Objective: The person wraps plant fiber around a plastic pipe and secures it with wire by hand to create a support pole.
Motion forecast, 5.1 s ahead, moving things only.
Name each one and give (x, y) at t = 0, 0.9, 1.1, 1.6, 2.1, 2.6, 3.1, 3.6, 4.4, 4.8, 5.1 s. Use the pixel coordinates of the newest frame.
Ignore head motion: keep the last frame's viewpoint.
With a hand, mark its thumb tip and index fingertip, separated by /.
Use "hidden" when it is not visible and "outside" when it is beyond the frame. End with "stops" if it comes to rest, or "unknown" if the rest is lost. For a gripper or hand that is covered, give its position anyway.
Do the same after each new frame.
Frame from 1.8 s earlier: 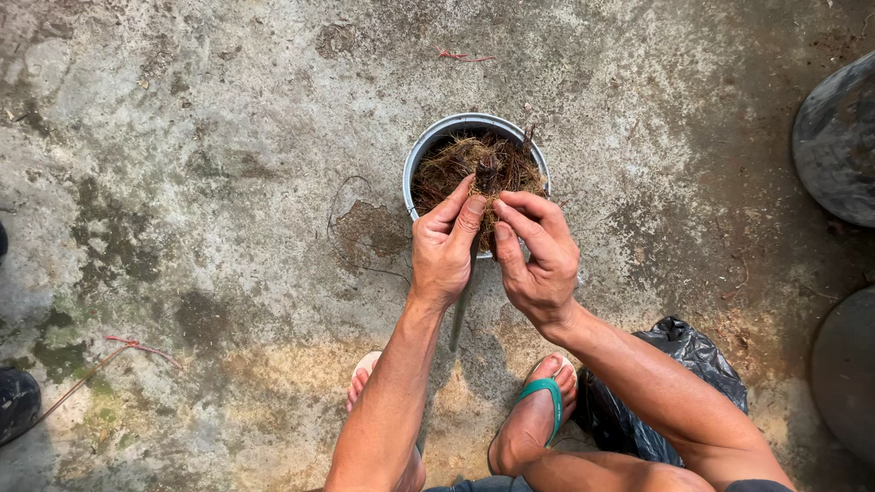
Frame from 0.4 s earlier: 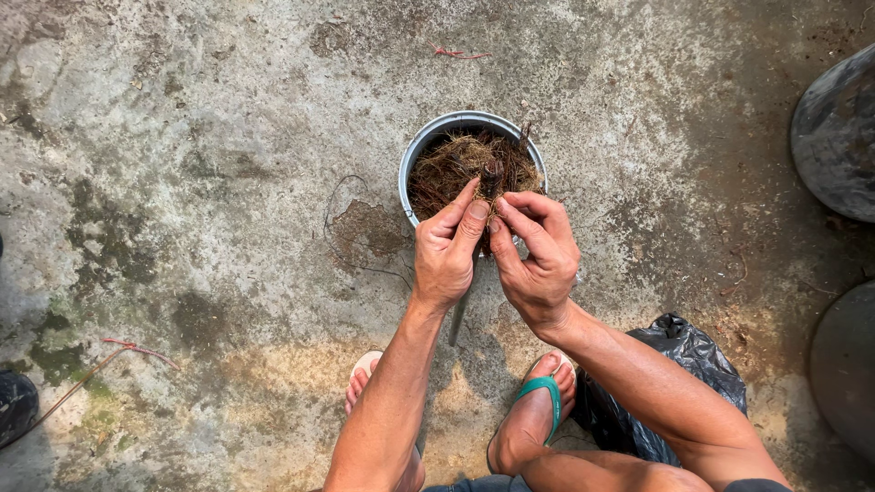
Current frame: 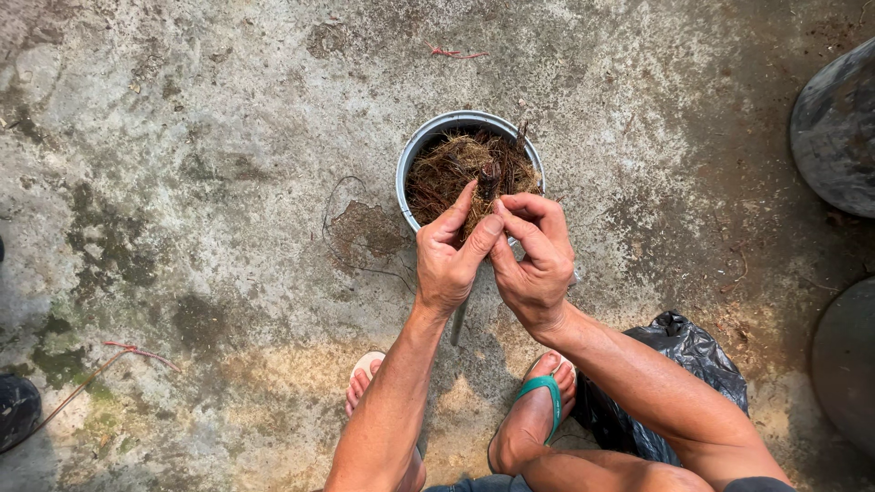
plastic pipe wrapped with brown plant fiber: (477, 225) (467, 246) (470, 245) (475, 249) (471, 252) (461, 249) (465, 252) (467, 246) (457, 252) (463, 258) (462, 257)
left hand: (492, 223)/(481, 181) (462, 216)/(472, 182) (461, 219)/(473, 187) (474, 222)/(480, 190) (471, 222)/(481, 191) (455, 210)/(467, 178) (456, 211)/(472, 184) (459, 218)/(469, 185) (431, 213)/(458, 193) (447, 216)/(472, 194) (447, 219)/(473, 198)
right hand: (489, 224)/(496, 202) (482, 235)/(492, 209) (483, 232)/(490, 211) (489, 228)/(500, 210) (485, 235)/(491, 212) (476, 239)/(466, 213) (462, 241)/(466, 213) (462, 239)/(469, 214) (464, 257)/(471, 247) (465, 244)/(472, 223) (463, 244)/(472, 220)

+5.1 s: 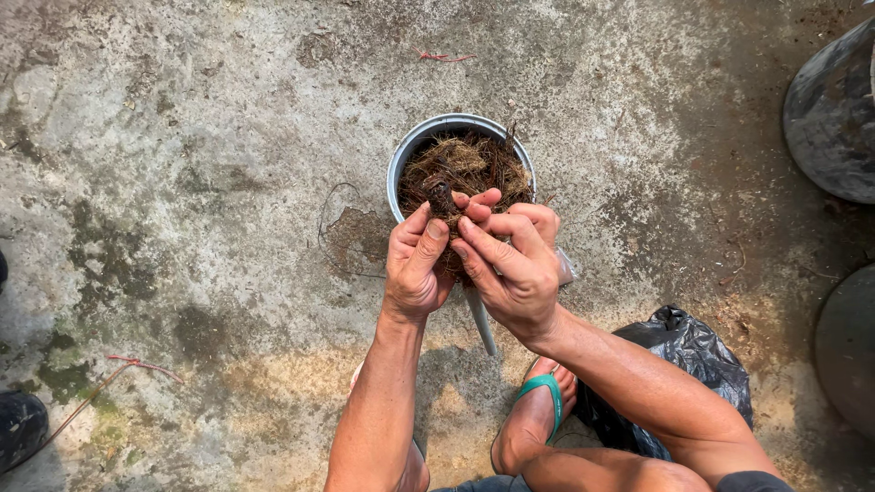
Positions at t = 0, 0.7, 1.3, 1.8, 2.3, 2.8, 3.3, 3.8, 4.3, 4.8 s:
left hand: (438, 222)/(464, 200) (440, 223)/(468, 202) (441, 224)/(466, 199) (443, 228)/(470, 204) (446, 231)/(469, 204) (444, 229)/(467, 201) (440, 222)/(464, 197) (450, 219)/(469, 194) (461, 214)/(479, 192) (458, 211)/(476, 188)

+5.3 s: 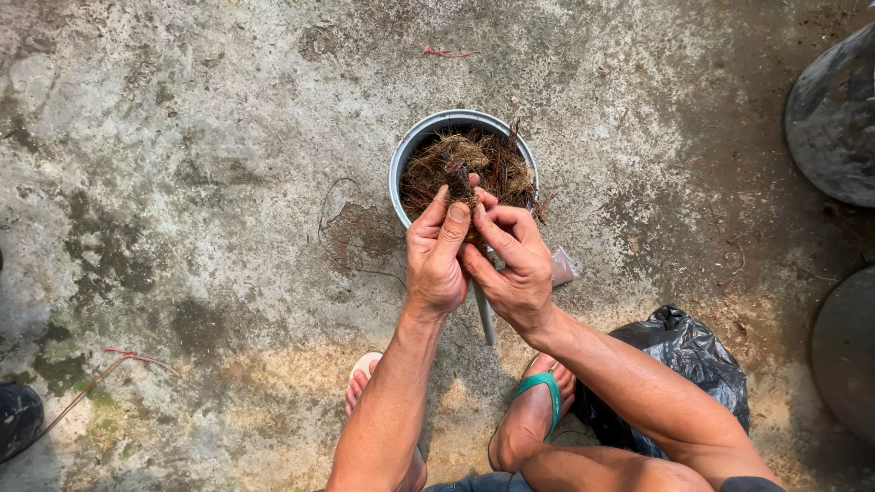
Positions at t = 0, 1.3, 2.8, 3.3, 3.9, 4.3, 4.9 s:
plastic pipe wrapped with brown plant fiber: (468, 246) (463, 278) (484, 253) (461, 287) (465, 293) (459, 291) (462, 284)
left hand: (460, 208)/(475, 184) (448, 236)/(481, 224) (510, 235)/(525, 214) (533, 282)/(550, 269) (538, 305)/(533, 299) (539, 305)/(543, 290) (535, 296)/(549, 261)
right hand: (462, 248)/(473, 209) (493, 242)/(483, 207) (548, 275)/(532, 246) (550, 281)/(537, 259) (554, 270)/(550, 263) (556, 281)/(555, 262) (547, 257)/(555, 253)

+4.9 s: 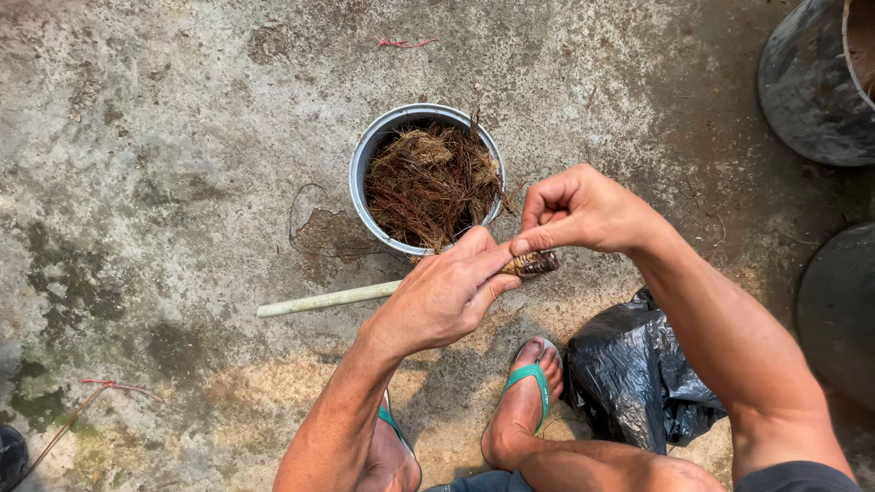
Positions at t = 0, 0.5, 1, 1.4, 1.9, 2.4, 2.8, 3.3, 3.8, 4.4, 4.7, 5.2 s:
plastic pipe wrapped with brown plant fiber: (437, 283) (442, 269) (447, 270) (447, 277) (447, 271) (460, 267) (464, 268) (463, 267) (449, 272) (440, 288) (434, 297) (436, 299)
thin dark wire: (294, 243) (297, 243) (295, 241) (296, 241) (296, 243) (298, 243) (300, 242) (300, 243) (295, 247) (301, 229) stops
left hand: (512, 289)/(524, 252) (494, 262)/(501, 201) (475, 246)/(467, 236) (469, 238)/(456, 234) (472, 252)/(467, 232) (495, 266)/(497, 237) (501, 266)/(497, 235) (505, 259)/(500, 235) (500, 253)/(486, 224) (512, 280)/(501, 256) (518, 300)/(509, 275) (520, 312)/(511, 280)
right hand: (524, 247)/(532, 242) (516, 235)/(506, 233) (509, 237)/(499, 231) (505, 238)/(493, 228) (508, 260)/(508, 248) (520, 262)/(529, 266) (519, 256)/(533, 263) (516, 261)/(530, 260) (523, 279)/(526, 265) (551, 266)/(531, 254) (536, 280)/(535, 268) (535, 278)/(529, 269)

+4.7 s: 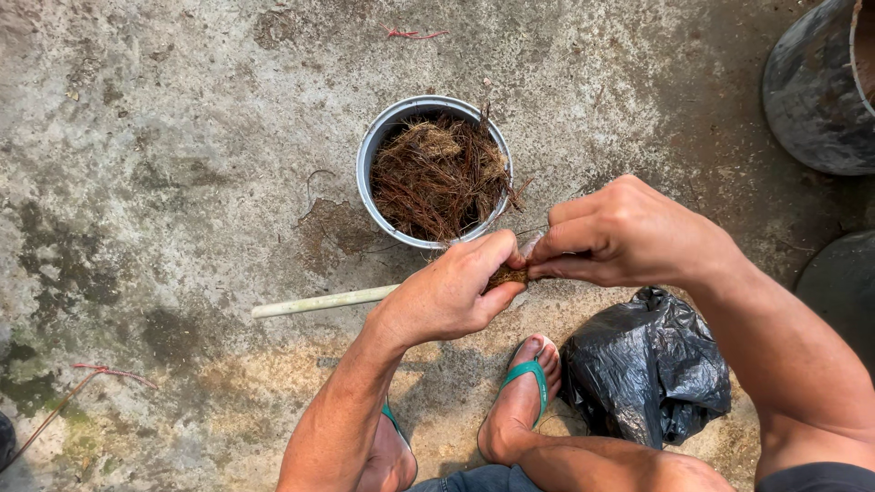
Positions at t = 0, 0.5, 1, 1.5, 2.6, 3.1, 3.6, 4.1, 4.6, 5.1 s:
plastic pipe wrapped with brown plant fiber: (437, 287) (440, 289) (452, 285) (454, 263) (465, 258) (472, 263) (524, 257) (522, 284) (528, 294) (522, 301)
left hand: (522, 293)/(514, 268) (524, 305)/(516, 273) (518, 292)/(511, 255) (488, 251)/(474, 224) (516, 243)/(508, 227) (528, 244)/(525, 232) (510, 226)/(505, 194) (528, 241)/(532, 209) (527, 258)/(540, 265) (520, 262)/(546, 289)
right hand: (541, 273)/(541, 261) (540, 271)/(533, 263) (524, 250)/(523, 254) (515, 248)/(514, 246) (525, 236)/(529, 238) (536, 227)/(539, 238) (560, 230)/(566, 239) (568, 253)/(568, 242) (560, 262)/(560, 248) (555, 271)/(548, 251)

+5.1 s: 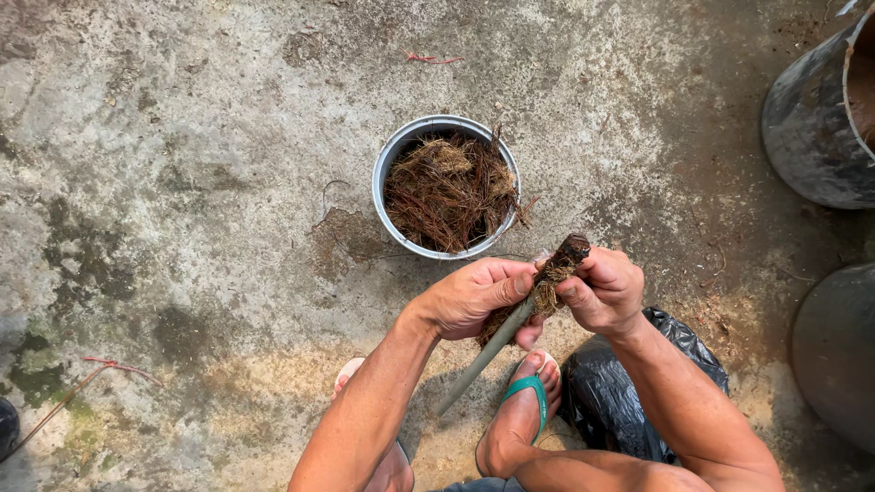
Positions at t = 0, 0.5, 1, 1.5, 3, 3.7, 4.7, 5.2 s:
plastic pipe wrapped with brown plant fiber: (525, 312) (522, 303) (524, 307) (521, 297) (521, 294) (513, 285) (472, 241) (471, 238)
left hand: (523, 273)/(548, 300) (536, 277)/(562, 287) (532, 270)/(549, 291) (532, 267)/(542, 287) (537, 276)/(548, 290) (535, 268)/(538, 284) (502, 236)/(497, 220) (501, 229)/(497, 205)
right hand: (558, 283)/(551, 265) (567, 278)/(555, 257) (567, 273)/(552, 256) (563, 264)/(547, 246) (552, 277)/(544, 250) (541, 269)/(535, 241) (540, 255)/(539, 244) (543, 259)/(545, 253)

